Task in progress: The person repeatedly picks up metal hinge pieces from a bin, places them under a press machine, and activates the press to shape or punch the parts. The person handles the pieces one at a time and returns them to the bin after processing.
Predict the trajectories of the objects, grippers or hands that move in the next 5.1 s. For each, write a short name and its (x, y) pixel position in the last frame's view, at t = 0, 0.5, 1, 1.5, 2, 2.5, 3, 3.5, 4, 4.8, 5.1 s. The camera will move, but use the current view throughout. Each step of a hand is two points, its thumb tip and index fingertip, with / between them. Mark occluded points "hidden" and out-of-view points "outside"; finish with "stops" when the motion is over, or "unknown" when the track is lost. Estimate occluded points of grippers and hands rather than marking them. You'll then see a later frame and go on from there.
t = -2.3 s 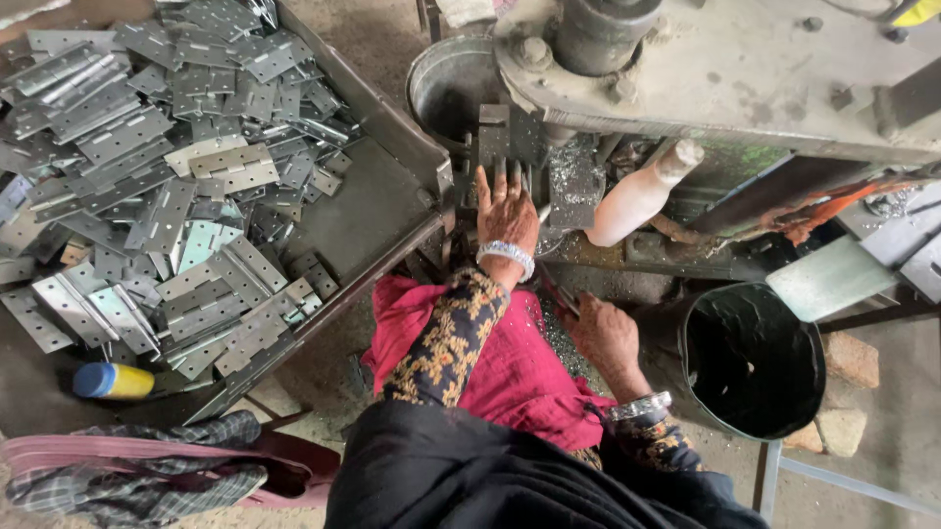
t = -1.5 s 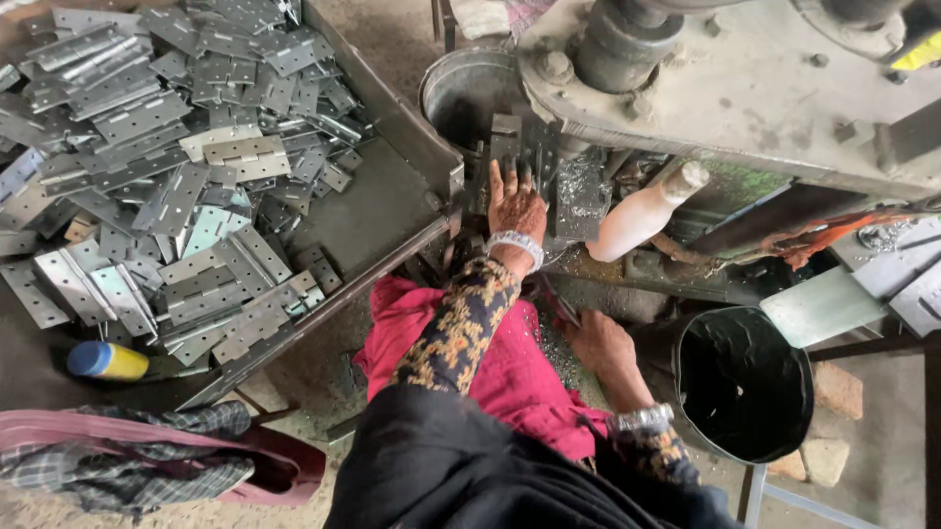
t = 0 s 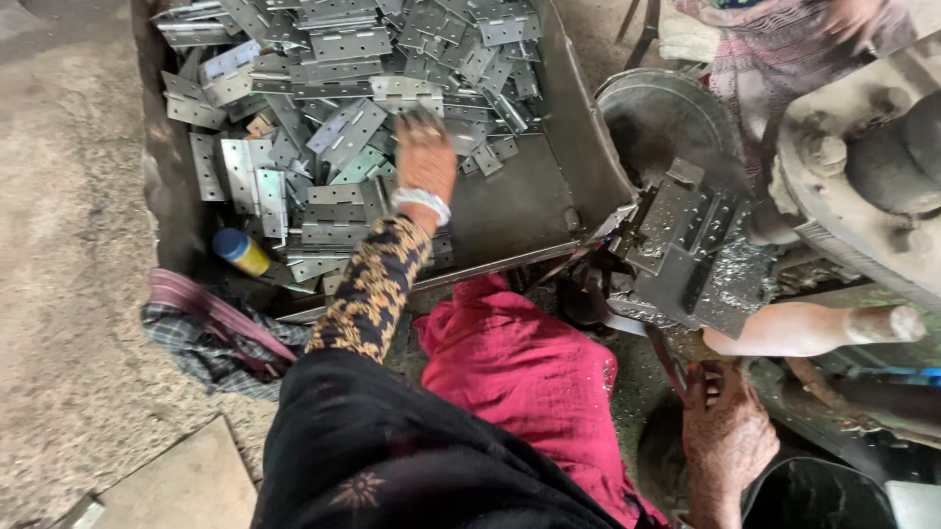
metal press lever: (666, 360) (656, 350) (644, 351) (621, 378) (623, 378) (627, 364) (625, 367) (614, 379) (638, 356) (641, 376) (636, 378)
steel hinge: (493, 153) (522, 206) (657, 261) (668, 248) (667, 253) (668, 246) (676, 228) (690, 212) (646, 285) (674, 262) (675, 252)
left hand: (439, 142)/(425, 107) (510, 199)/(506, 191) (655, 287)/(641, 247) (661, 278)/(658, 242) (656, 285)/(650, 265) (655, 272)/(655, 250) (662, 253)/(667, 222) (676, 241)/(681, 212) (629, 287)/(638, 279) (667, 289)/(650, 259) (675, 283)/(653, 248)
right hand: (695, 367)/(711, 369) (674, 358)/(691, 351) (645, 365)/(677, 353) (613, 394)/(631, 406) (615, 391)/(629, 402) (620, 382)/(634, 396) (622, 383)/(638, 390) (611, 392)/(623, 396) (650, 360)/(676, 348) (627, 379)/(652, 369) (624, 381)/(651, 371)

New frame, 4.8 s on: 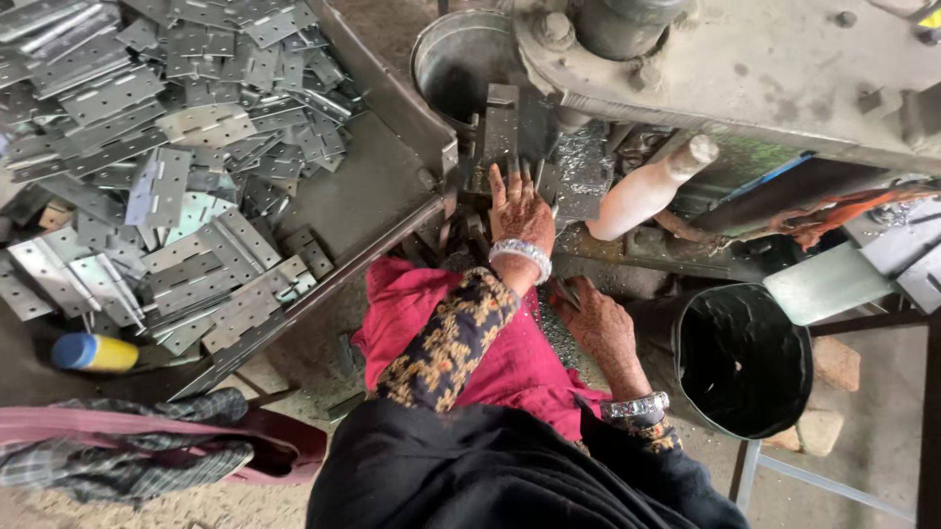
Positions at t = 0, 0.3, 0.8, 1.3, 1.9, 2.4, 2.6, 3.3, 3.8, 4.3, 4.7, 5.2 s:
metal press lever: (565, 292) (563, 296) (554, 296) (565, 288) (557, 310) (567, 272) (572, 271) (563, 264) (556, 262) (548, 265) (549, 267) (551, 272)
steel hinge: (534, 181) (529, 173) (520, 175) (525, 154) (526, 144) (358, 154) hidden hidden hidden hidden hidden hidden
steel hinge: hidden hidden hidden hidden hidden hidden hidden (392, 184) (388, 176) (363, 174) (432, 99) (473, 134)
left hand: (550, 207)/(527, 188) (553, 200)/(524, 177) (540, 200)/(525, 179) (528, 178)/(532, 144) (542, 167)/(532, 147) (360, 152)/(343, 126) (292, 57)/(260, 6) (363, 202)/(361, 186) (385, 167)/(384, 159) (376, 179)/(352, 172) (431, 136)/(433, 112) (461, 183)/(480, 135)
right hand: (554, 301)/(572, 282) (554, 303)/(573, 284) (554, 308)/(575, 311) (557, 307)/(577, 304) (553, 320)/(569, 316) (585, 258)/(609, 239) (594, 256)/(621, 243) (578, 256)/(591, 241) (568, 263)/(582, 246) (557, 268)/(576, 255) (559, 277)/(577, 259) (558, 284)/(577, 262)

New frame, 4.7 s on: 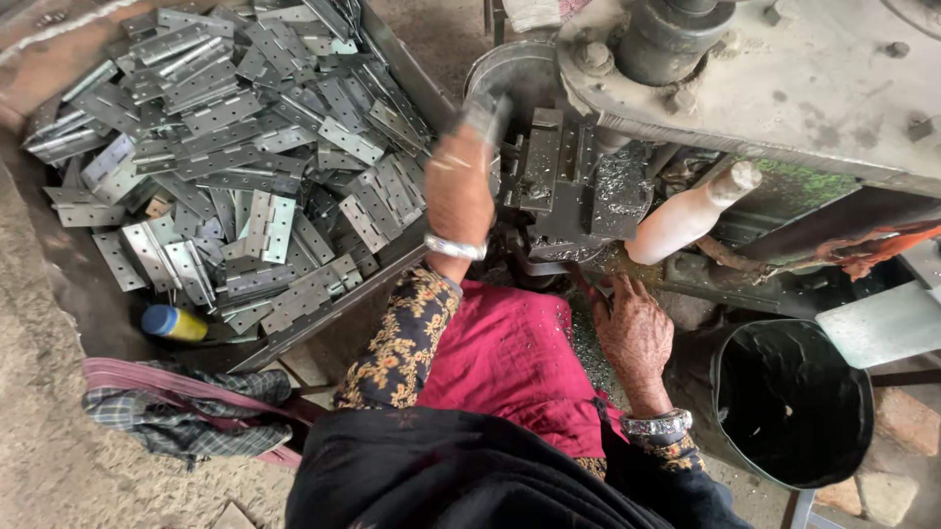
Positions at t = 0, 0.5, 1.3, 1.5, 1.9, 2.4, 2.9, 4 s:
metal press lever: (585, 287) (587, 292) (585, 318) (584, 328) (586, 327) (589, 308) (594, 302) (588, 324)
steel hinge: (484, 121) (519, 153) (563, 190) (562, 196) (563, 192) (564, 170) (567, 191) (572, 190)
left hand: (480, 154)/(483, 132) (504, 199)/(526, 155) (571, 216)/(560, 189) (575, 222)/(563, 203) (578, 213)/(573, 192) (577, 205)/(575, 183) (580, 221)/(564, 206) (590, 214)/(567, 191)
right hand: (595, 297)/(614, 280) (594, 304)/(614, 284) (588, 338)/(604, 334) (583, 342)/(598, 346) (580, 340)/(598, 345) (592, 328)/(603, 335) (613, 303)/(627, 285) (585, 344)/(603, 352)

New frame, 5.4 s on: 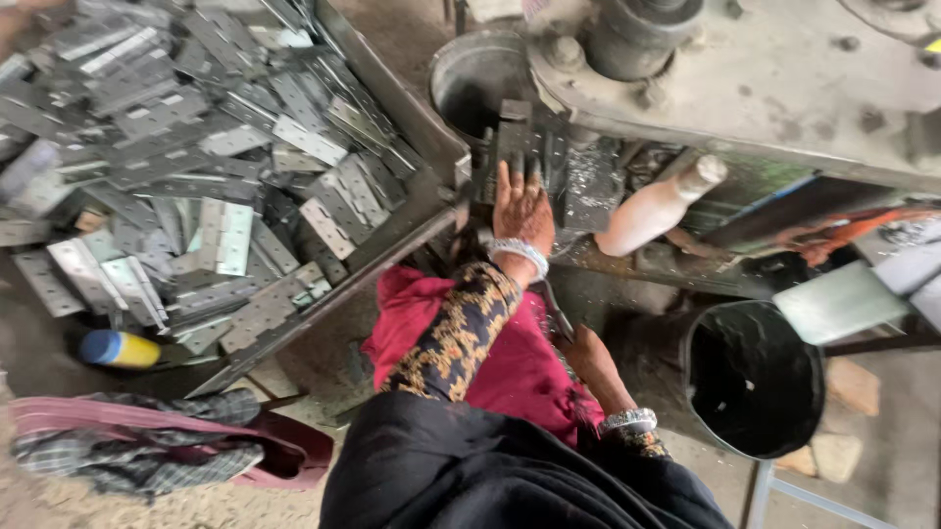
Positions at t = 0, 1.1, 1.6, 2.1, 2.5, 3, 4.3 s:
metal press lever: (559, 316) (569, 293) (567, 283) (560, 280) (564, 288) (559, 295) (560, 318)
steel hinge: (532, 173) (463, 212) hidden hidden hidden hidden hidden
steel hinge: hidden hidden (367, 189) (355, 201) (509, 190) (531, 207) (534, 170)
left hand: (544, 198)/(538, 177) (464, 220)/(457, 209) (373, 199)/(363, 189) (366, 209)/(366, 215) (530, 210)/(531, 206) (547, 232)/(525, 213) (545, 196)/(539, 177)
right hand: (554, 330)/(570, 337) (581, 302)/(603, 280) (583, 282)/(596, 270) (576, 287)/(592, 265) (569, 296)/(588, 274) (554, 311)/(578, 287) (559, 327)/(576, 324)

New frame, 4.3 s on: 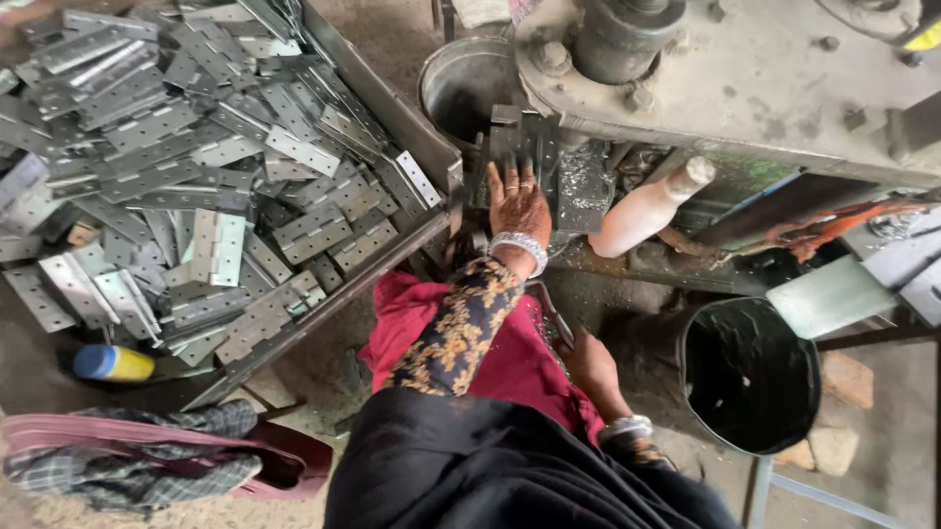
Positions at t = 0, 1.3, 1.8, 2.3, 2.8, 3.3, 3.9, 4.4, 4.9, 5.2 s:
metal press lever: (556, 320) (559, 299) (558, 324) (554, 317) (558, 318) (569, 305) (575, 299) (565, 294) stops
steel hinge: (526, 173) (527, 193) (528, 183) (524, 189) (527, 175) (527, 163) (321, 231) hidden hidden hidden
steel hinge: hidden hidden hidden hidden hidden hidden hidden (282, 214) (527, 200) (522, 195)
left hand: (538, 199)/(531, 181) (542, 219)/(532, 196) (544, 215)/(525, 199) (541, 217)/(526, 202) (537, 204)/(531, 193) (536, 201)/(530, 191) (354, 229)/(351, 215) (331, 222)/(333, 223) (536, 235)/(525, 223) (541, 227)/(531, 214)
right hand: (555, 329)/(572, 326) (560, 304)/(582, 281) (554, 325)/(572, 325) (553, 331)/(569, 327) (554, 330)/(572, 325) (565, 322)/(582, 314) (586, 288)/(603, 271) (580, 290)/(595, 274) (558, 304)/(580, 285) (555, 307)/(577, 280)

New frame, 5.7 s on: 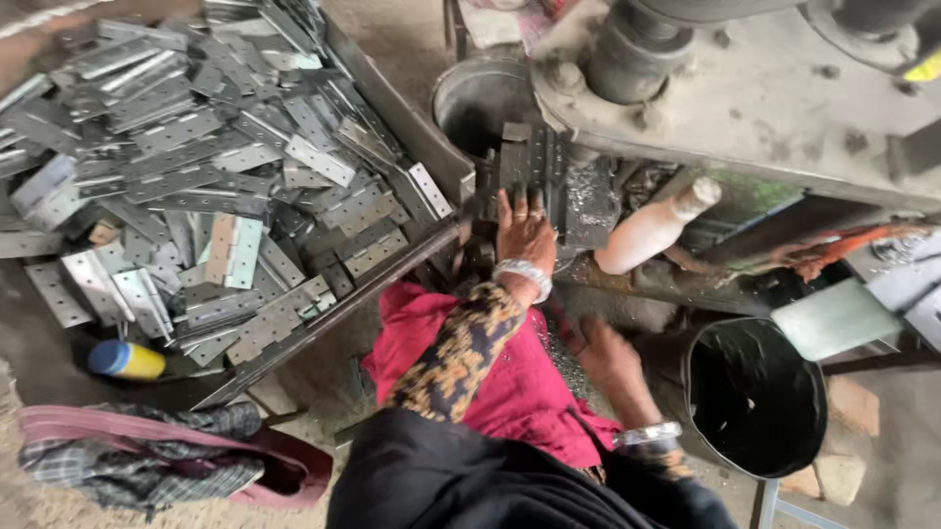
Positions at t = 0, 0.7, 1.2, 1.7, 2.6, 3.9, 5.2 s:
metal press lever: (563, 326) (560, 333) (562, 323) (560, 318) (567, 319) (564, 337) (569, 303)
steel hinge: (535, 203) (532, 191) (534, 177) (532, 179) (534, 217) (537, 187) hidden
left hand: (554, 232)/(539, 213) (545, 215)/(542, 196) (545, 201)/(542, 190) (542, 203)/(547, 172) (546, 243)/(537, 226) (547, 212)/(544, 188) (368, 243)/(351, 231)
right hand: (564, 336)/(581, 325) (556, 349)/(575, 345) (559, 340)/(579, 339) (562, 329)/(585, 310) (563, 324)/(584, 309) (555, 345)/(575, 334) (578, 312)/(596, 283)

